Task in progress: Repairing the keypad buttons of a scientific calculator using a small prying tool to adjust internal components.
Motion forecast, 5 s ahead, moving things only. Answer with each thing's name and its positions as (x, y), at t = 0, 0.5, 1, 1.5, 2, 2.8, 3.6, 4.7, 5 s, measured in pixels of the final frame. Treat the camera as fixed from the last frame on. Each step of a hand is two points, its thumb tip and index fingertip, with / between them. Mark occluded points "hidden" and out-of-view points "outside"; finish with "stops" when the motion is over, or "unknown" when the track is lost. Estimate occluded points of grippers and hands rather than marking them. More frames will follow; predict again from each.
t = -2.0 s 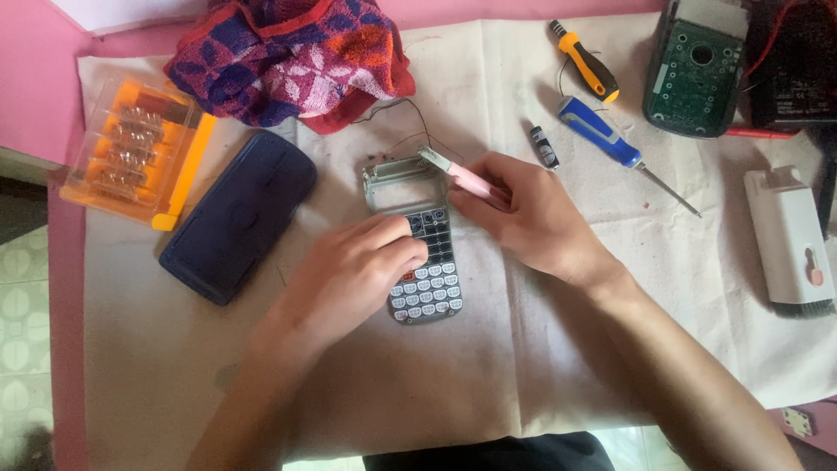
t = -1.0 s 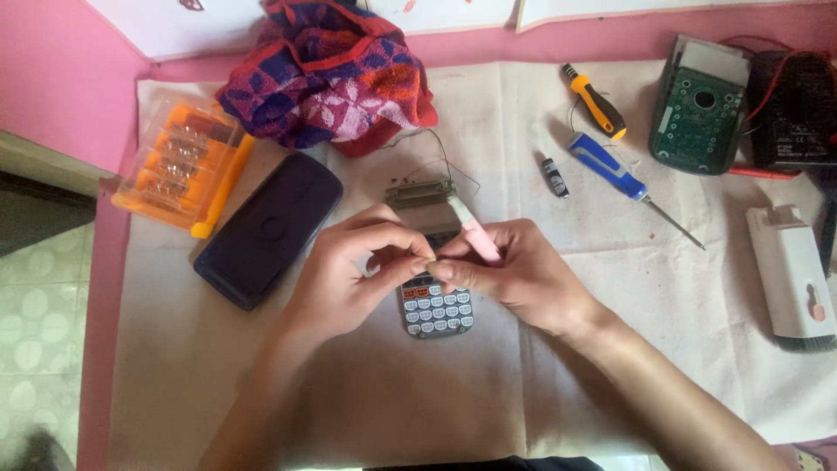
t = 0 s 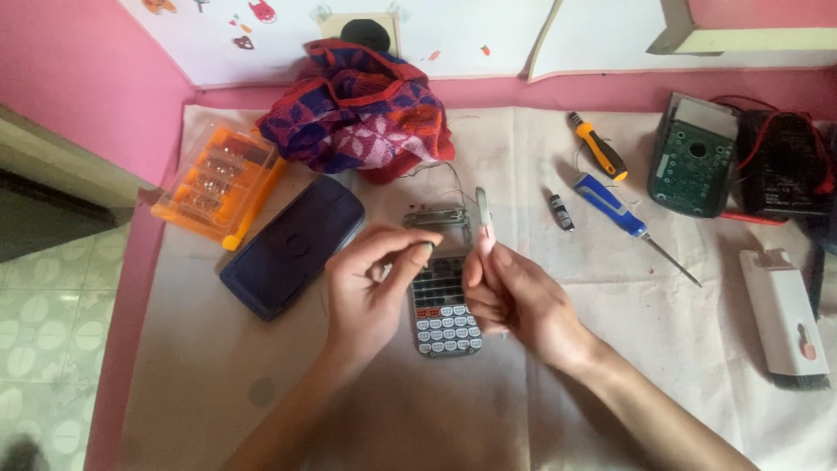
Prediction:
pink-handled brush tool: (488, 249) (450, 273) (440, 272) (519, 256) (511, 284) (499, 276) (489, 288) (473, 304) (472, 308)
small black calculator key: (429, 245) (432, 244) (435, 244) (437, 243) (462, 267) (456, 275) hidden hidden hidden
left hand: (427, 245)/(437, 235) (422, 245)/(431, 236) (416, 236)/(429, 233) (431, 247)/(444, 237) (455, 271)/(458, 276) (448, 283)/(452, 281) (451, 287)/(453, 286) (382, 210)/(385, 217) (383, 209)/(386, 216)
right hand: (497, 245)/(463, 278) (458, 282)/(447, 313) (452, 280)/(447, 321) (462, 275)/(481, 257) (467, 274)/(466, 263) (463, 277)/(466, 271) (464, 290)/(462, 284) (466, 306)/(447, 303) (467, 306)/(451, 302)

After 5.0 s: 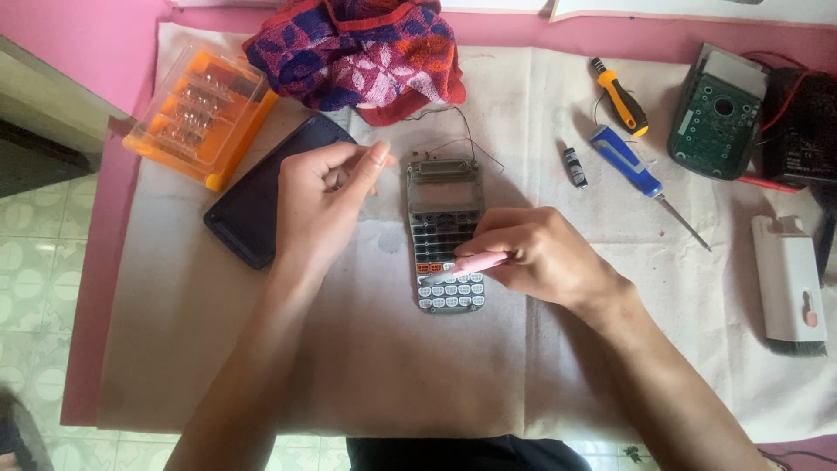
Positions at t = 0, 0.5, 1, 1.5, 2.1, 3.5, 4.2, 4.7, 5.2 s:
pink-handled brush tool: (476, 263) (480, 230) (474, 220) (506, 177) (505, 177) (504, 177) (505, 178) (504, 179) (516, 174)
left hand: (387, 151)/(389, 160) (376, 142)/(389, 158) (393, 158)/(393, 163) (437, 253)/(430, 256) (439, 256)/(430, 259) (436, 252)/(432, 262) (437, 254)/(433, 260) (443, 255)/(439, 261) (460, 254)/(456, 250)
right hand: (471, 261)/(455, 256) (465, 246)/(465, 234) (466, 252)/(471, 230) (482, 215)/(501, 206) (484, 215)/(502, 205) (481, 205)/(502, 202) (483, 201)/(504, 201) (484, 198)/(503, 199) (483, 201)/(495, 208)

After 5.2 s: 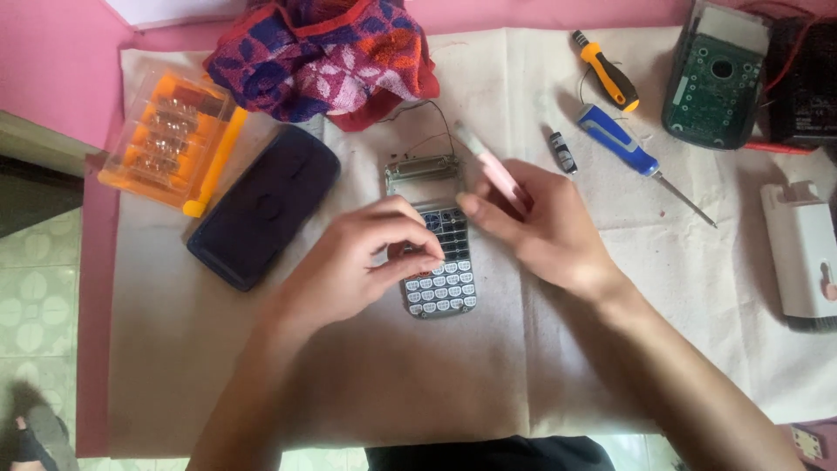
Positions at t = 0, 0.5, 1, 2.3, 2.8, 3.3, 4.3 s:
pink-handled brush tool: (496, 170) (489, 222) (489, 211) (427, 209) (420, 196) (418, 208) (456, 200)
left hand: (441, 261)/(437, 258) (450, 259)/(453, 249) (451, 247)/(457, 234) (407, 173)/(403, 165) (402, 133)/(414, 151) (393, 142)/(406, 151) (375, 145)/(385, 143)
right hand: (462, 203)/(478, 207) (447, 271)/(457, 266) (451, 252)/(464, 250) (449, 211)/(416, 250) (438, 192)/(403, 236) (443, 205)/(405, 248) (471, 185)/(438, 222)

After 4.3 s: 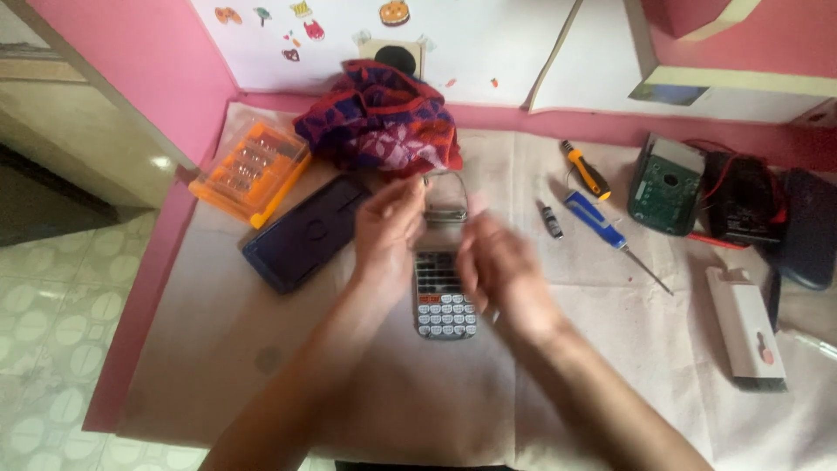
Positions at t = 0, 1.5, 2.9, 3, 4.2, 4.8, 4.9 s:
pink-handled brush tool: (477, 229) (517, 196) (477, 227) (476, 227) (483, 225) (492, 232) (491, 235)
left hand: (422, 185)/(428, 187) (441, 292)/(438, 287) (443, 282)/(430, 286) (443, 280)/(428, 286) (440, 283)/(413, 282) (440, 273)/(410, 274) (433, 257)/(407, 260)
right hand: (490, 218)/(461, 244) (527, 193)/(498, 214) (462, 245)/(460, 252) (465, 245)/(463, 252) (477, 243)/(477, 251) (483, 241)/(490, 265) (484, 244)/(486, 271)

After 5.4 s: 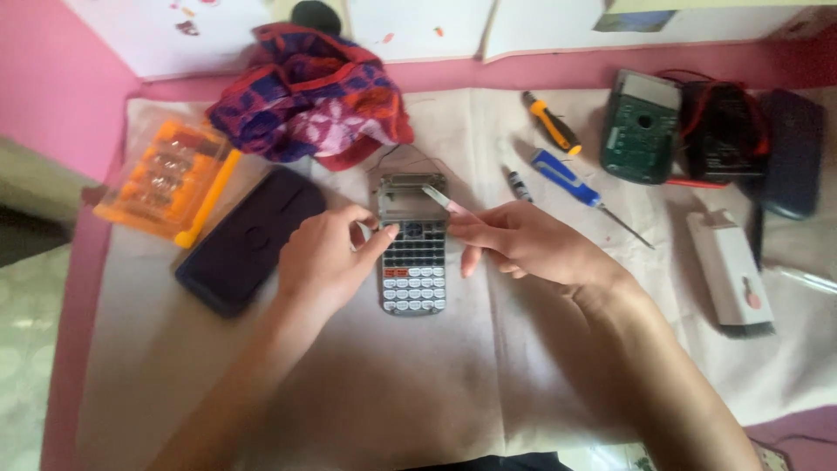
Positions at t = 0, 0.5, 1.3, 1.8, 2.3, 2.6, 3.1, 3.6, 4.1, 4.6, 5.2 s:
pink-handled brush tool: (458, 211) (487, 194) (499, 225) (508, 238) (504, 224) (497, 243) (487, 258) (488, 267) (495, 270) stops
calculator front casing with keypad: (413, 245) (440, 228) (444, 242) (445, 275) stops
left hand: (392, 230)/(374, 230) (396, 214)/(397, 212) (409, 227)/(403, 223) (408, 258)/(395, 260) (428, 288)/(423, 292) (419, 289)/(415, 293) (429, 278)/(416, 295) (424, 287)/(419, 293) (418, 281)/(415, 295) (421, 289)/(414, 301) (428, 293)/(423, 301)
right hand: (453, 224)/(455, 268) (479, 201)/(478, 244) (486, 232)/(484, 273) (514, 264)/(512, 294) (492, 244)/(495, 263) (486, 259)/(472, 258) (485, 278)/(476, 246) (480, 284)/(465, 272) (482, 281)/(468, 280) (485, 279)/(469, 261) (485, 280)/(466, 247)

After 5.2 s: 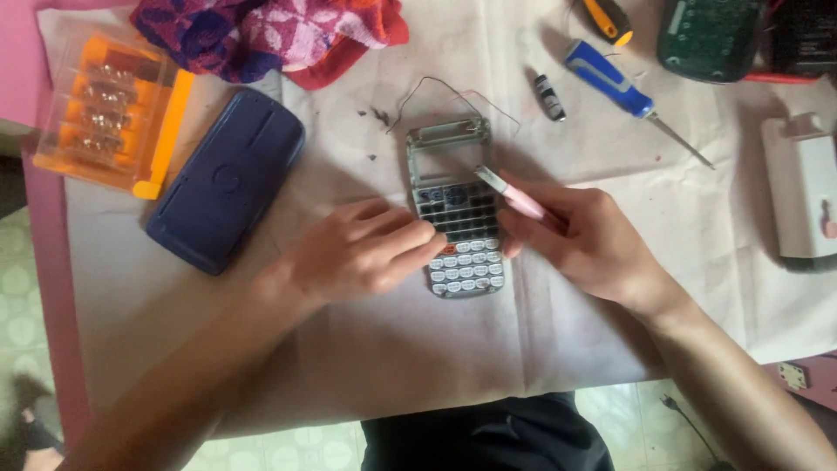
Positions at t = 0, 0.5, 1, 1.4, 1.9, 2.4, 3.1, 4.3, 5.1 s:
pink-handled brush tool: (522, 200) (524, 201) (524, 201) (519, 199) (568, 190) (488, 390) (479, 345) (579, 233) (570, 233)
left hand: (440, 242)/(434, 251) (428, 230)/(432, 242) (438, 249)/(445, 252) (441, 257)/(437, 257) (388, 208)/(388, 196) (462, 326)/(484, 303) (435, 289)/(462, 314) (441, 240)/(445, 243) (442, 251)/(447, 246)
right hand: (509, 221)/(485, 181) (513, 221)/(491, 185) (503, 219)/(503, 246) (508, 213)/(488, 204) (575, 206)/(548, 194) (498, 415)/(471, 382) (482, 362)/(459, 330) (581, 250)/(560, 237) (572, 248)/(552, 237)

